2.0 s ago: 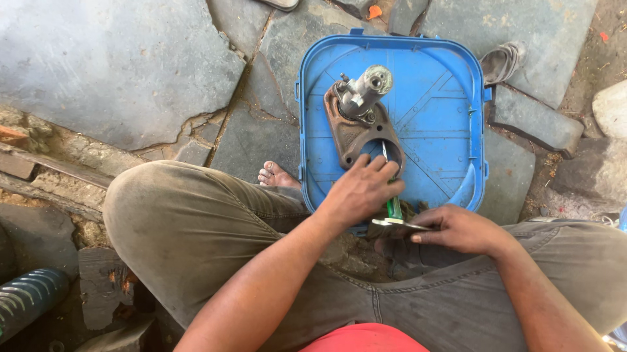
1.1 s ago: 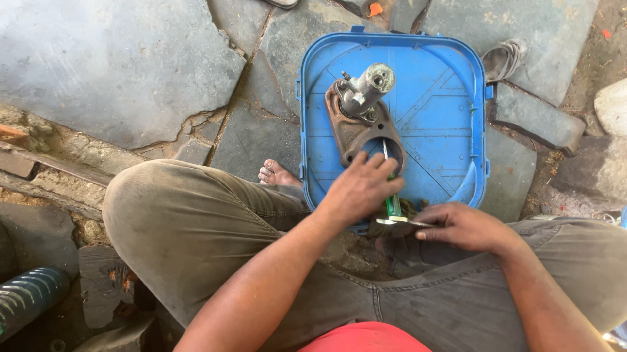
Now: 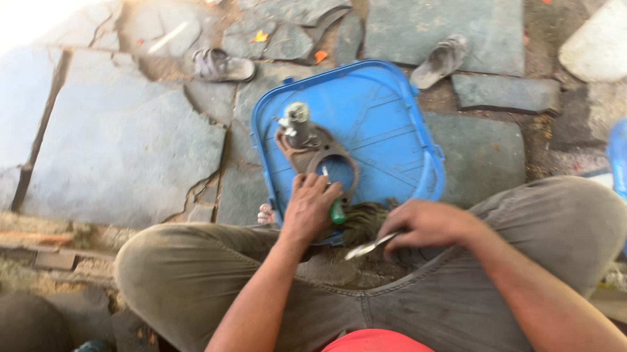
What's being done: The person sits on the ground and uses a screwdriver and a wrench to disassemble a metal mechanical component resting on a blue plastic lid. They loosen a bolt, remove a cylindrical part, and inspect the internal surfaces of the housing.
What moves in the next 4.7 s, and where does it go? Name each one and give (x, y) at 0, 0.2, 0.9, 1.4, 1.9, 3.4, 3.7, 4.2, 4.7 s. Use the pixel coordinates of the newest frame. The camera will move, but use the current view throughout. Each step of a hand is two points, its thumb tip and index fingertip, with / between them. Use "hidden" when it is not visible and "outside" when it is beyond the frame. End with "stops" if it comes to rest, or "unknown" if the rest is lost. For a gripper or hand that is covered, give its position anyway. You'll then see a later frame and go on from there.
green-handled screwdriver: (333, 198) (325, 191) (331, 193) (333, 198) (330, 200) (333, 205) (338, 204) (329, 208) (324, 214)
open-ended steel wrench: (386, 239) (355, 216) (362, 234) (378, 215) (371, 223) (365, 229) (374, 231) (367, 229) (362, 241)
left hand: (326, 202)/(335, 187) (320, 192)/(332, 175) (330, 193)/(342, 180) (340, 199)/(343, 184) (341, 197)/(339, 186) (337, 213)/(338, 194) (341, 207)/(346, 191) (331, 216)/(338, 196) (329, 208)/(331, 199)
right hand: (389, 246)/(380, 239) (357, 229)/(353, 225) (356, 246)/(352, 234) (370, 223)/(372, 218) (360, 230)/(359, 226) (357, 240)/(356, 236) (365, 244)/(364, 238) (356, 240)/(356, 236) (356, 249)/(352, 243)

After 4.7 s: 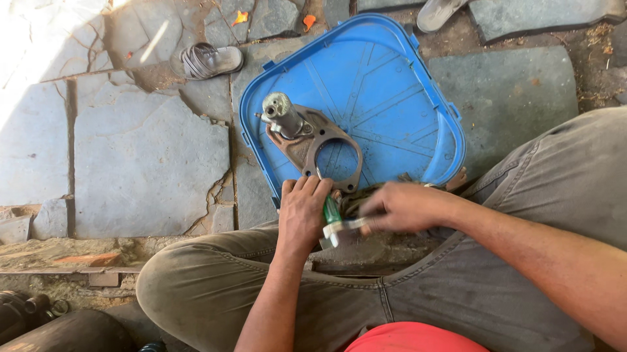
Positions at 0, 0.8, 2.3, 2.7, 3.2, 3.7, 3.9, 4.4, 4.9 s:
green-handled screwdriver: (327, 199) (333, 203) (342, 143) (353, 140) (342, 140) (346, 141) stops
open-ended steel wrench: (370, 220) (375, 222) (395, 133) (369, 103) (394, 99) (393, 114) (373, 115) (401, 109) (377, 126)
left hand: (331, 192)/(330, 183) (335, 194)/(333, 187) (351, 138)/(345, 139) (363, 143)/(355, 138) (352, 139)/(348, 140) (356, 145)/(353, 138) stops
right hand: (364, 232)/(363, 224) (368, 232)/(372, 227) (409, 146)/(381, 121) (387, 124)/(360, 99) (412, 119)/(388, 84) (407, 135)/(385, 108) (387, 133)/(365, 110) (414, 126)/(393, 101) (389, 139)/(365, 122)

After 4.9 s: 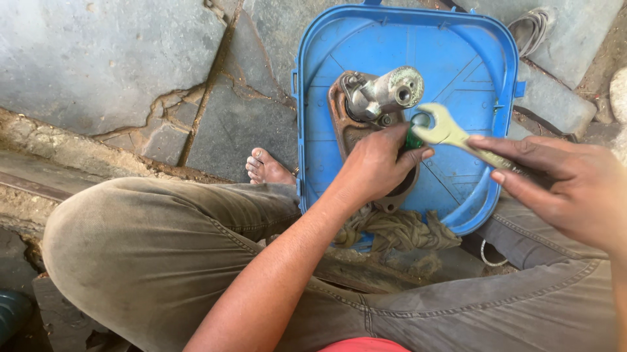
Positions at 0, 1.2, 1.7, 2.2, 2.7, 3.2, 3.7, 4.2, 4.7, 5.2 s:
green-handled screwdriver: (413, 142) (406, 141) (406, 135) (412, 148) (408, 129) (421, 152) hidden hidden hidden hidden
open-ended steel wrench: (487, 153) (486, 137) (495, 136) (480, 146) (501, 119) (484, 146) (509, 158) (484, 153) (507, 161) (481, 156)
left hand: (429, 151)/(414, 138) (425, 149)/(408, 139) (427, 142)/(414, 134) (430, 153)/(419, 141) (426, 138)/(418, 134) (433, 152)/(425, 137) (430, 158)/(426, 146) (418, 158)/(419, 144) (423, 168)/(429, 151) (421, 169)/(432, 151)
right hand: (491, 173)/(473, 138) (487, 165)/(473, 125) (490, 159)/(470, 114) (488, 162)/(461, 125) (500, 153)/(492, 112) (486, 165)/(465, 125) (505, 176)/(487, 137) (491, 172)/(472, 137) (508, 179)/(490, 143) (488, 173)/(468, 141)

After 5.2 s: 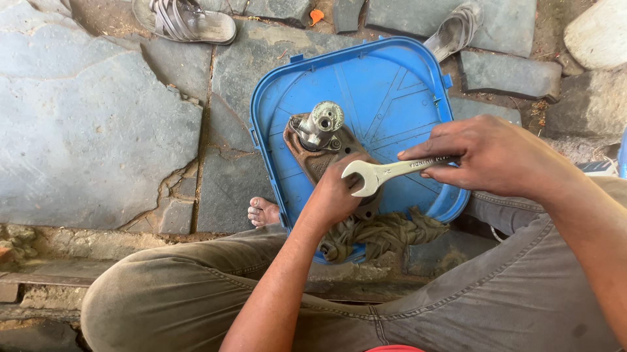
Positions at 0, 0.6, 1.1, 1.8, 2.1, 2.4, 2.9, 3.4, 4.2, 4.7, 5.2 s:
green-handled screwdriver: hidden hidden hidden hidden hidden hidden hidden (365, 175) (366, 180) (296, 155) (290, 164)
open-ended steel wrench: (413, 164) (426, 167) (419, 163) (428, 166) (423, 166) (418, 161) (428, 165) (422, 157) (426, 160) (418, 141) (408, 147)
left hand: (377, 185)/(381, 167) (375, 188)/(383, 168) (378, 188)/(382, 168) (379, 189)/(383, 169) (379, 189)/(384, 170) (380, 189)/(384, 170) (378, 190)/(384, 168) (379, 186)/(382, 174) (387, 191)/(384, 176) (308, 143)/(310, 155) (290, 159)/(281, 162)
right hand: (424, 177)/(398, 154) (427, 183)/(401, 158) (425, 180)/(401, 154) (431, 182)/(402, 158) (426, 184)/(396, 157) (431, 178)/(404, 153) (430, 180)/(404, 155) (434, 172)/(412, 146) (430, 176)/(409, 150) (417, 153)/(425, 138) (350, 215)/(359, 192)

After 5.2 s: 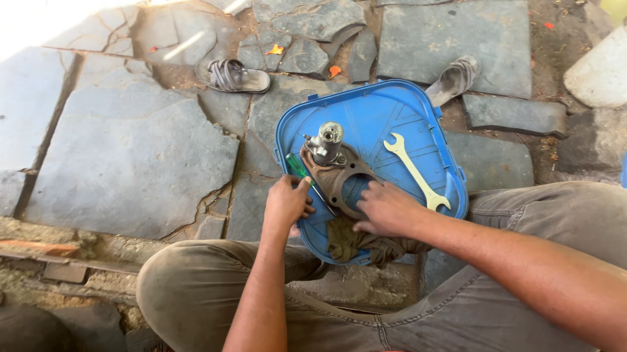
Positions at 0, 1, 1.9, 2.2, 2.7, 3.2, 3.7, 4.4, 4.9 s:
rusty metal housing with silver cylinder: (338, 173) (347, 155) (359, 162) (367, 165) (368, 166) (363, 168) (366, 169) (365, 171) (369, 174)
dirty olive rag: (372, 243) (372, 243) (372, 243) (387, 226) (349, 239) (364, 240) (368, 246) (373, 233) (373, 243)
left hand: (308, 177)/(302, 181) (332, 166)/(344, 160) (325, 167)/(346, 169) (329, 165)/(348, 168) (335, 172)/(349, 173) (327, 175)/(342, 175) (330, 176)/(344, 176) stops
right hand: (361, 229)/(369, 209) (349, 196)/(350, 186) (410, 235)/(406, 216) (418, 186)/(415, 181) (362, 215)/(355, 186) (366, 219)/(365, 202) (367, 226)/(364, 210) (391, 194)/(372, 190) (374, 218)/(366, 208)

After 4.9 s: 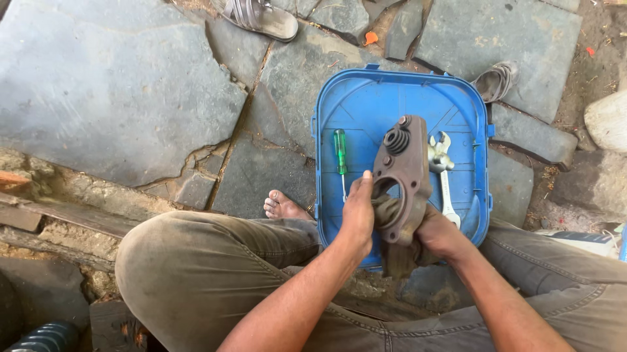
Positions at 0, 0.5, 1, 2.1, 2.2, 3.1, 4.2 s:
rusty metal housing with silver cylinder: (403, 175) (390, 166) (388, 163) (395, 169) (396, 170) (399, 163) (401, 169)
left hand: (365, 173)/(375, 176) (355, 169)/(371, 170) (354, 166)/(367, 169) (365, 176)/(374, 173) (366, 176)/(373, 172) (366, 171)/(377, 170) (369, 170)/(386, 170)
right hand: (397, 222)/(388, 208) (396, 227)/(381, 200) (382, 221)/(368, 200) (381, 226)/(387, 201) (383, 227)/(388, 203) (388, 223)/(389, 201) (423, 185)/(412, 197)

